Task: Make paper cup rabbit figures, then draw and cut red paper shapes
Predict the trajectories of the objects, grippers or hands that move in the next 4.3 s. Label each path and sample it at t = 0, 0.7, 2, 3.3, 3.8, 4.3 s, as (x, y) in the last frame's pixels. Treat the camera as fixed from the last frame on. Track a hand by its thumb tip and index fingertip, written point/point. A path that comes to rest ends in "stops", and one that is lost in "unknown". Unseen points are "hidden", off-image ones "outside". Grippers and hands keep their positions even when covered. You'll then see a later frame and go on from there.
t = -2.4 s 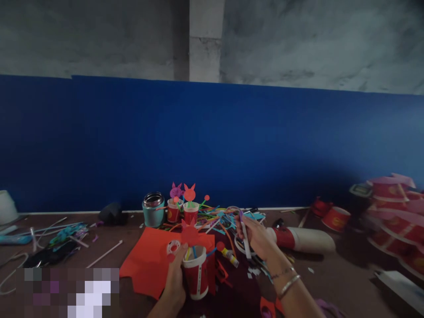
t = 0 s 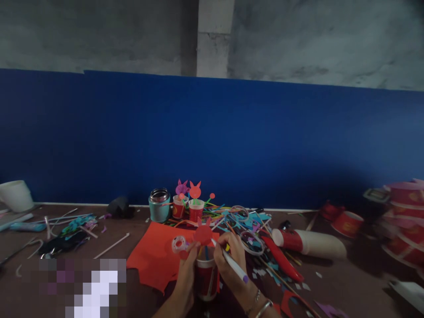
red paper cup rabbit figure: (207, 274) (206, 274) (207, 277) (210, 276) (213, 261) (178, 223)
white marker with purple cap: (231, 262) (230, 263) (222, 269) (234, 245) (240, 237) (251, 231)
left hand: (200, 243)/(202, 243) (199, 243)/(203, 244) (203, 245)/(204, 250) (200, 241)/(205, 241) (218, 255)/(212, 242) (181, 217)/(177, 221)
right hand: (220, 246)/(220, 251) (218, 247)/(219, 252) (211, 251)/(213, 258) (219, 233)/(219, 224) (226, 227)/(227, 219) (239, 220)/(239, 212)

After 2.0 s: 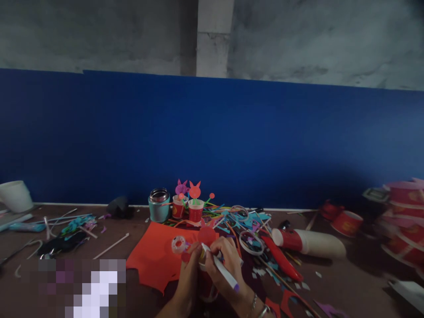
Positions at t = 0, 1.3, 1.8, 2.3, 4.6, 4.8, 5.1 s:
red paper cup rabbit figure: (207, 276) (209, 276) (214, 261) (178, 224) stops
white marker with purple cap: (222, 269) (233, 245) (240, 237) (250, 231) (229, 238) (225, 240) (224, 244)
left hand: (203, 244)/(204, 250) (200, 241)/(204, 241) (217, 255)/(211, 242) (181, 217)/(177, 221) (197, 236)/(199, 244) (198, 237)/(200, 245) unknown
right hand: (210, 251)/(213, 258) (218, 233)/(219, 224) (226, 227)/(227, 219) (239, 220)/(239, 211) (224, 229)/(217, 236) (220, 232)/(217, 240) (220, 232)/(215, 248)

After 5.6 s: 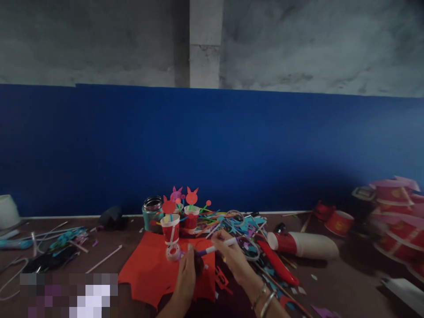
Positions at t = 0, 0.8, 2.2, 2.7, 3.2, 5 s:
large red paper sheet: (165, 268) (164, 269) (224, 275) (226, 238) (228, 208) (225, 301)
left hand: (193, 244)/(198, 262) (190, 269)/(201, 252) (187, 253)/(194, 245) (184, 257)/(192, 247) (224, 296)/(216, 259) outside/(220, 288)
right hand: (214, 238)/(215, 243) (220, 249)/(217, 249) (264, 249)/(266, 253) unknown

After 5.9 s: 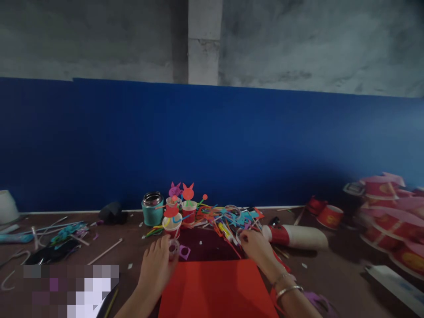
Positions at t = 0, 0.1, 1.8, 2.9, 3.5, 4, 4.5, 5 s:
large red paper sheet: (215, 290) (215, 290) (210, 282) (209, 266) stops
small clear tape roll: (172, 249) (179, 251) (182, 279) (177, 277) stops
left hand: (174, 253)/(173, 241) (180, 257)/(178, 242) (179, 296)/(186, 258) (179, 294)/(187, 265) (175, 294)/(179, 259) (178, 296)/(182, 260) (167, 291)/(182, 272) (175, 311)/(188, 277)
right hand: (243, 238)/(239, 241) (240, 237)/(237, 241) (204, 240)/(205, 247) unknown

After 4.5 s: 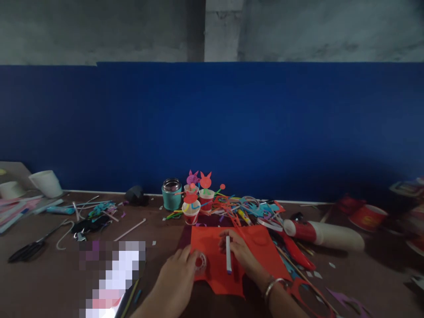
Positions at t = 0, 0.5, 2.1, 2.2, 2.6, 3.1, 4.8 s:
white marker with purple cap: (228, 254) (228, 254) (202, 224) (197, 229) (190, 236) (188, 239) (218, 247)
left hand: (188, 270)/(201, 254) (195, 287)/(206, 260) (213, 281)/(209, 258) unknown
right hand: (228, 246)/(221, 238) (228, 246)/(221, 238) (196, 228)/(192, 238) (192, 236)/(189, 241) (187, 245)/(189, 247) (186, 249)/(189, 251) (210, 247)/(212, 252)

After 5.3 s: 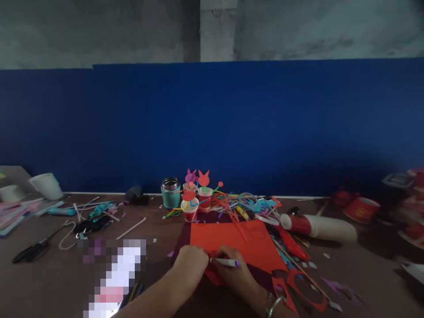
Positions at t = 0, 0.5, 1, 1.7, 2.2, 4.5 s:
white marker with purple cap: (226, 262) (217, 298) (186, 310) (181, 298) (174, 292) (222, 266)
right hand: (215, 260)/(217, 266) (206, 285)/(202, 286) (190, 293)/(184, 280) (193, 286)/(183, 271) (187, 283)/(181, 266) (214, 271)/(206, 271)

